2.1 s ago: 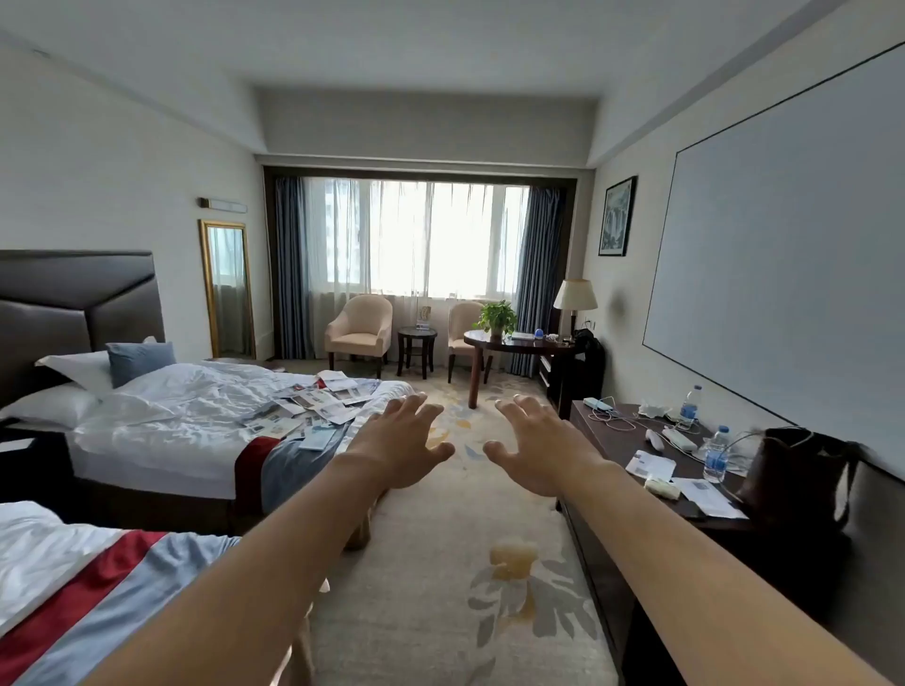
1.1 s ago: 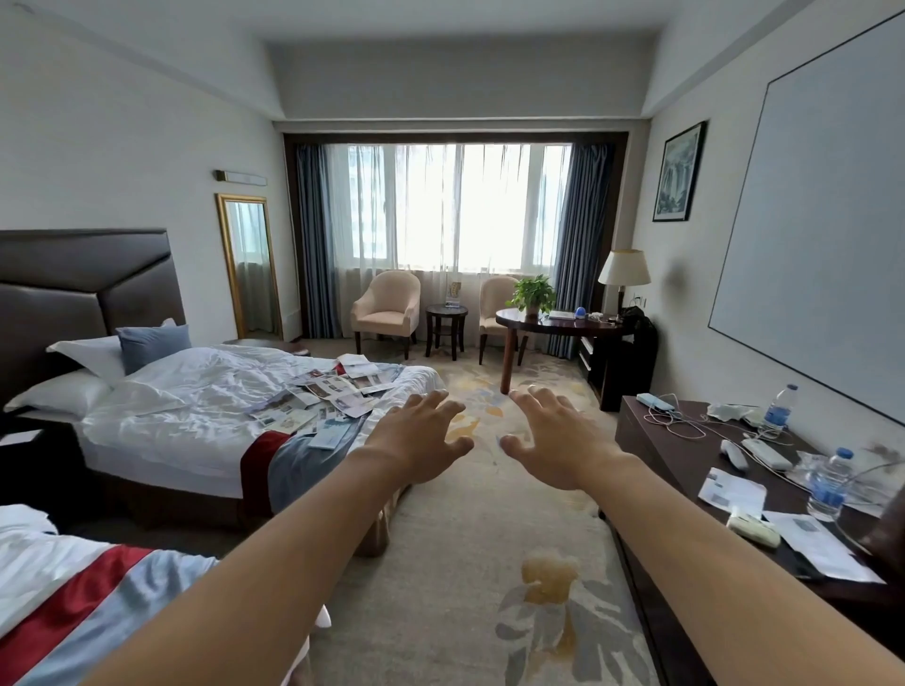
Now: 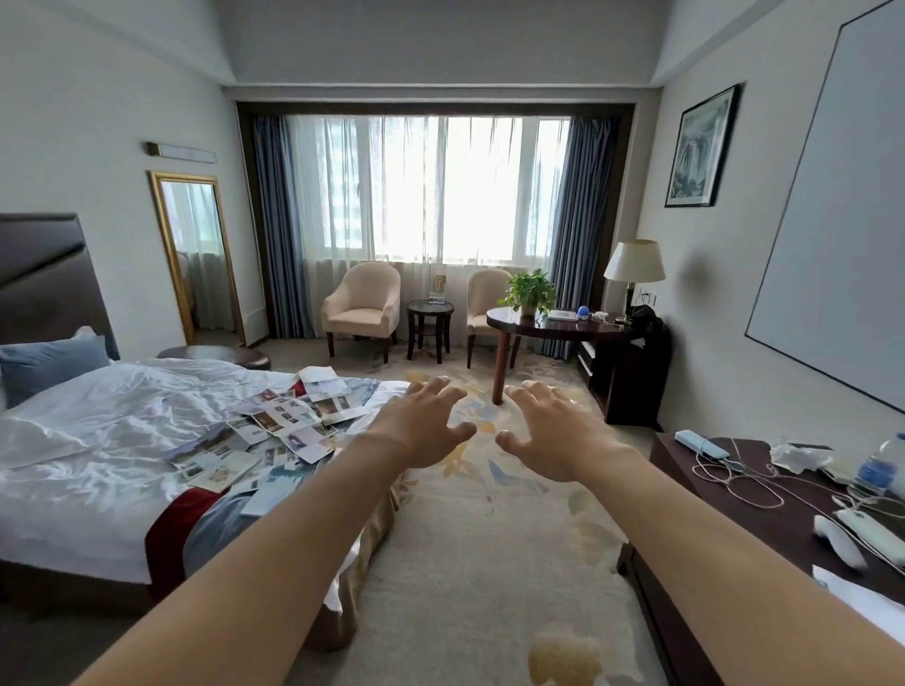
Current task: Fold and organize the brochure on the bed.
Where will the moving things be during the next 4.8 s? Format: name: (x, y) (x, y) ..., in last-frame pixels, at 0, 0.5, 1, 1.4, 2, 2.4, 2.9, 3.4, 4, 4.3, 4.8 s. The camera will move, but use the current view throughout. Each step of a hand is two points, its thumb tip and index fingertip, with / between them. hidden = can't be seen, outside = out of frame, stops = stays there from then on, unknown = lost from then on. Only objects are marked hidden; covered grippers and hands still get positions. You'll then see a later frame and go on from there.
left hand: (476, 421)/(468, 383) (469, 370)/(463, 346) (453, 326)/(447, 306) (461, 307)/(455, 292) (457, 287)/(454, 276) (449, 280)/(447, 271) (408, 274)/(400, 267) (329, 292)/(317, 288) (276, 336)/(260, 337) (271, 365)/(254, 368) (286, 418)/(275, 421)
right hand: (496, 429)/(508, 380) (487, 375)/(495, 344) (472, 328)/(480, 306) (475, 308)/(481, 291) (468, 289)/(472, 276) (458, 283)/(462, 272) (411, 276)/(410, 267) (334, 294)/(326, 286) (285, 339)/(272, 334) (282, 366)/(268, 363) (295, 414)/(281, 414)

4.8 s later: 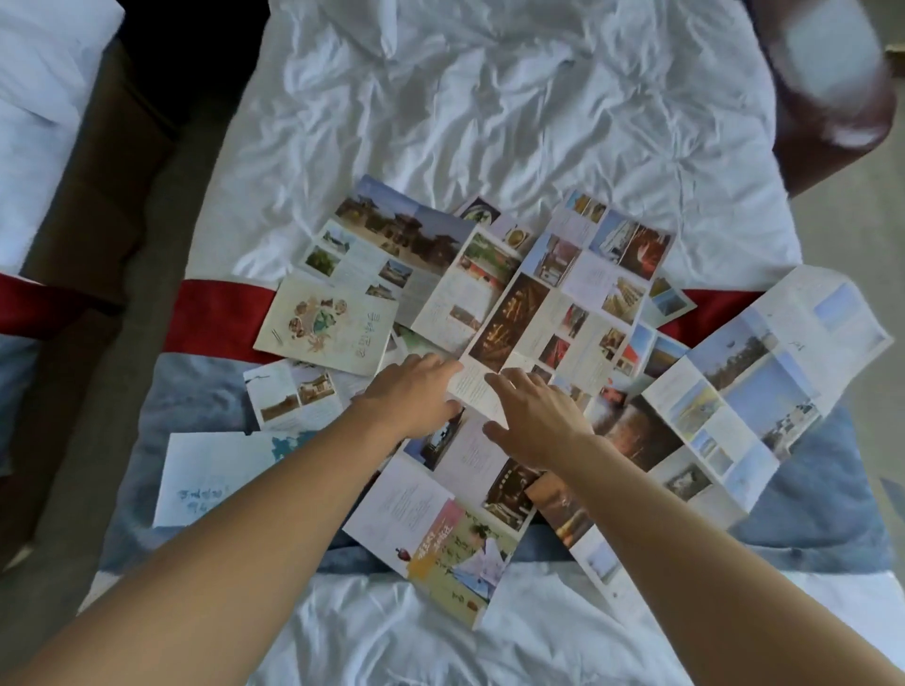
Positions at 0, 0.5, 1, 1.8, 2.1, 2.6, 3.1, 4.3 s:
left hand: (455, 403)/(456, 367) (427, 426)/(428, 382) (413, 407)/(417, 374) (399, 463)/(392, 456) (385, 406)/(395, 423) (379, 414)/(369, 412) (395, 427)/(396, 409) (429, 396)/(409, 364)
right hand: (480, 420)/(486, 371) (451, 457)/(456, 402) (444, 413)/(434, 383) (440, 409)/(430, 396) (426, 382)/(417, 374) (403, 351)/(421, 335) (448, 402)/(443, 393) (496, 393)/(493, 393)

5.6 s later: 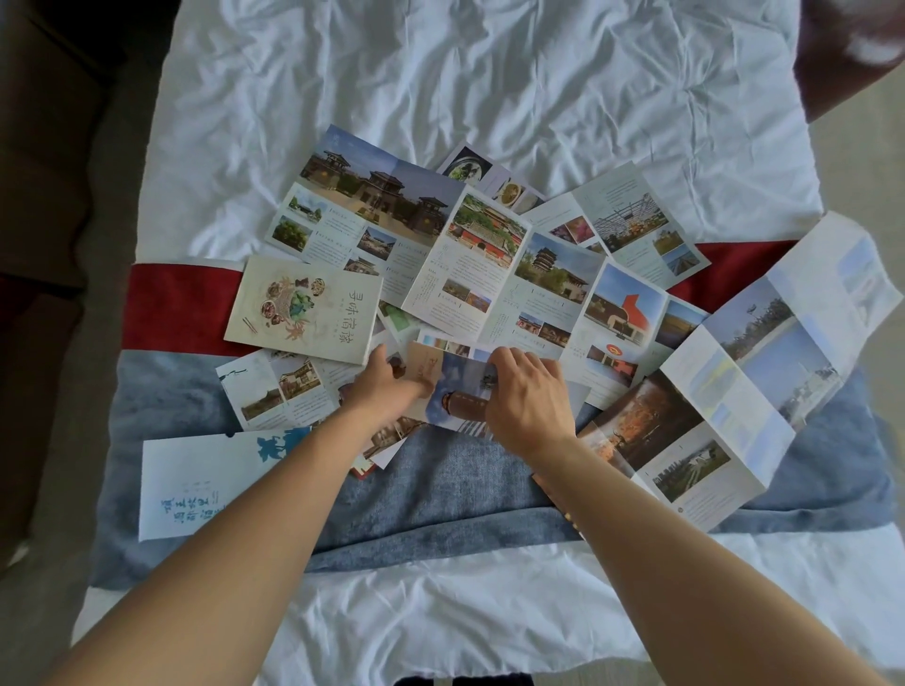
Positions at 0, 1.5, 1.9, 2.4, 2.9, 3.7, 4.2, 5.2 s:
fold-out brochure with a brown jar on the cover: (481, 392) (470, 498) (475, 509) (474, 502) (469, 479) stops
fold-out brochure with a peach and red cover: (728, 393) (728, 393) (728, 393) (728, 393) (728, 393) (711, 399) (740, 380) (754, 372)
left hand: (436, 385)/(395, 349) (457, 495)/(465, 439) (460, 545)/(470, 479) (463, 537)/(466, 471) (476, 513)/(474, 470) (572, 470)/(562, 447) (638, 390)/(633, 410) (695, 373)/(709, 373)
right hand: (498, 380)/(497, 381) (488, 518)/(495, 455) (480, 537)/(477, 474) (483, 539)/(482, 480) (521, 517)/(515, 480) (682, 488)/(675, 442) (725, 447)/(718, 410) (765, 439)/(765, 399)

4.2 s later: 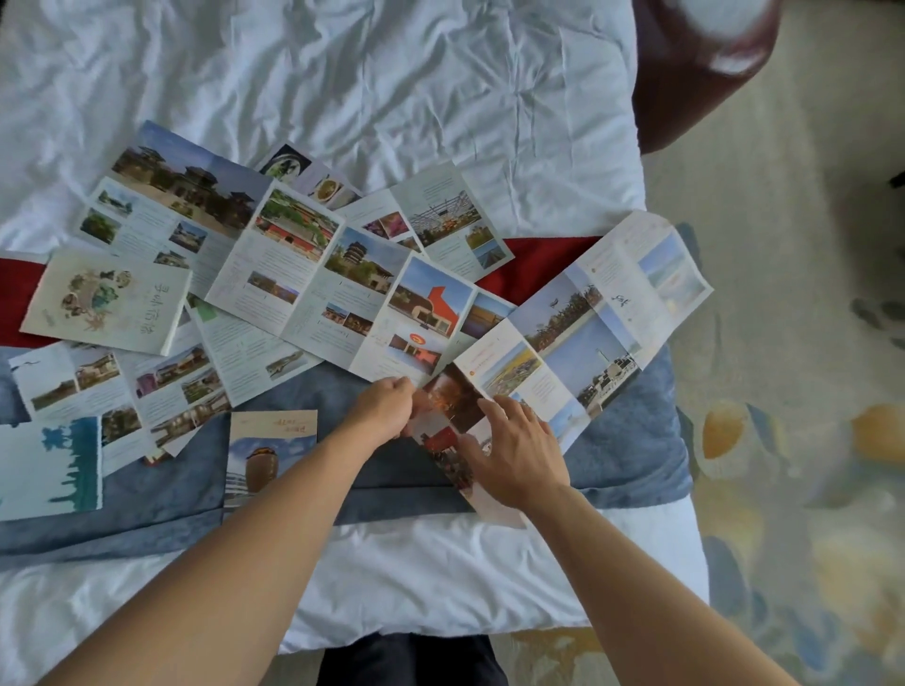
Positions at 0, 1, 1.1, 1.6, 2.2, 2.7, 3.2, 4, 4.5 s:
fold-out brochure with a peach and red cover: (552, 368) (589, 355) (595, 352) (632, 329) (618, 355) (604, 350) (597, 351) (541, 400) (354, 436)
left hand: (408, 376)/(415, 396) (483, 360)/(493, 360) (506, 350)/(513, 351) (558, 350)/(562, 324) (558, 363)/(573, 352) (570, 349)/(583, 315) (585, 349)/(552, 295) (508, 368)/(496, 337) (320, 440)/(336, 397)
right hand: (463, 427)/(483, 393) (525, 420)/(547, 384) (535, 419)/(554, 384) (622, 403)/(620, 404) (644, 389)/(653, 374) (637, 386)/(635, 361) (652, 379)/(653, 361) (580, 368)/(585, 334) (383, 447)/(373, 389)

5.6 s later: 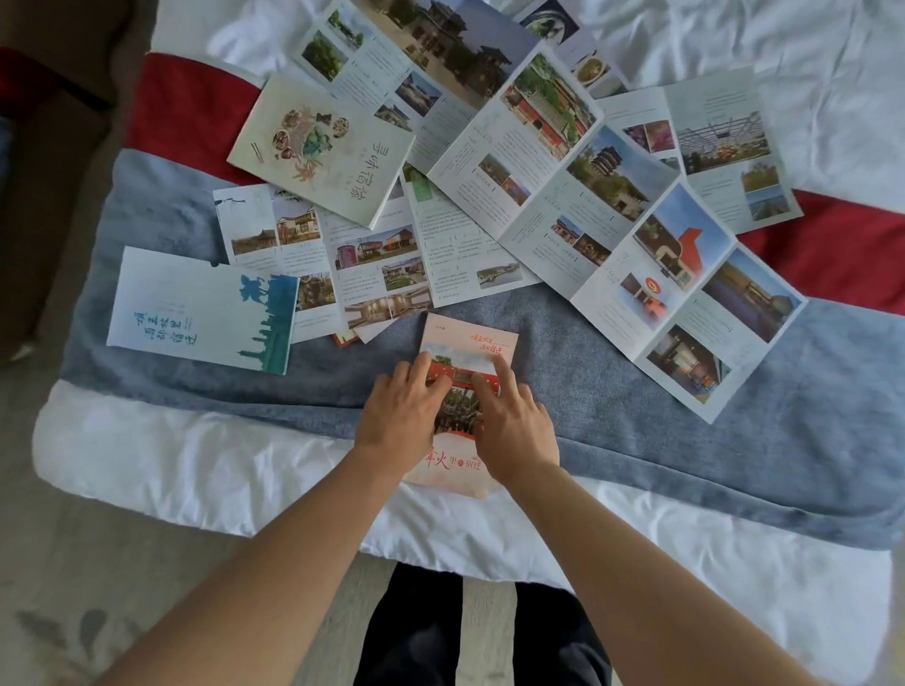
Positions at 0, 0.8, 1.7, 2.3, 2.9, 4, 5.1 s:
fold-out brochure with a peach and red cover: (458, 405) (468, 402) (479, 399) stops
fold-out brochure with a statue on a blue-green cover: (544, 184) (544, 184) (559, 171) (562, 168) (649, 164) (681, 194) (695, 252)
left hand: (423, 415)/(441, 378) (466, 382)/(467, 371) (512, 206)/(465, 196) (484, 200)/(475, 202) (598, 205)/(590, 214) (605, 206)/(599, 201) (573, 198)/(585, 229)
right hand: (492, 423)/(478, 377) (493, 409)/(478, 379) (582, 300)/(592, 257) (579, 293)/(594, 249) (578, 240)/(641, 170) (628, 216)/(659, 176) (687, 289)/(684, 265)

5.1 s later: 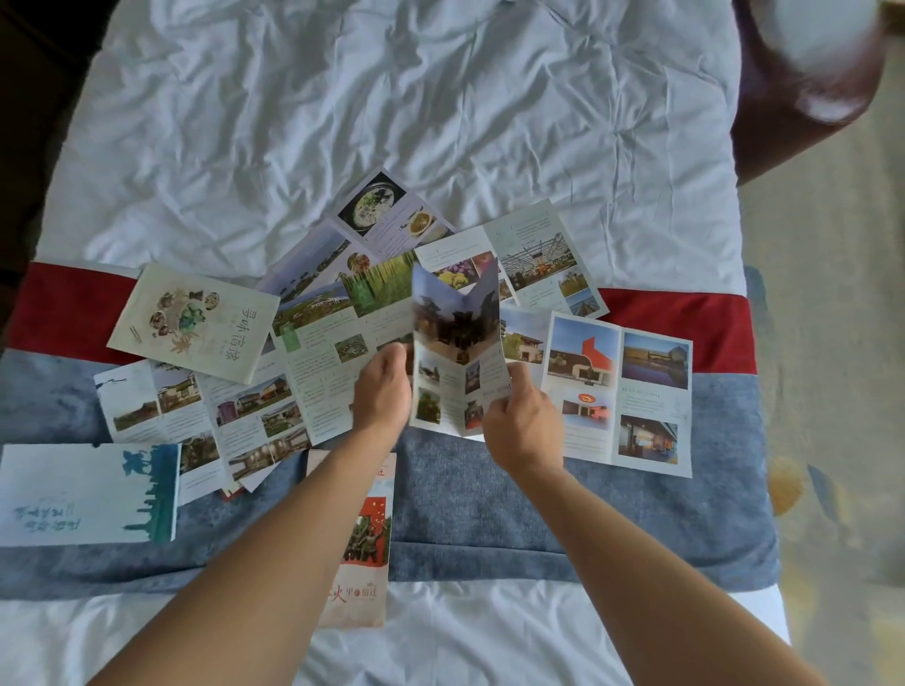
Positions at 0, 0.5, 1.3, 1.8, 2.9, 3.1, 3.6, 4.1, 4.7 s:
fold-out brochure with a statue on a blue-green cover: (509, 371) (522, 399) (509, 433) (513, 453) (344, 542) (342, 543) (347, 535) (345, 535) (330, 542)
left hand: (397, 347)/(418, 366) (460, 400)/(464, 398) (466, 423)/(463, 412) (455, 455)/(471, 435) (316, 562)/(314, 528) (314, 564)/(314, 519) (321, 558)/(349, 502) (324, 561)/(344, 506) (324, 479)/(303, 428)
right hand: (507, 404)/(503, 383) (511, 413)/(491, 419) (546, 442)/(536, 416) (531, 463)/(572, 404) (386, 550)/(372, 501) (386, 552)/(374, 504) (377, 557)/(363, 519) (373, 555)/(361, 521) (368, 489)/(362, 454)

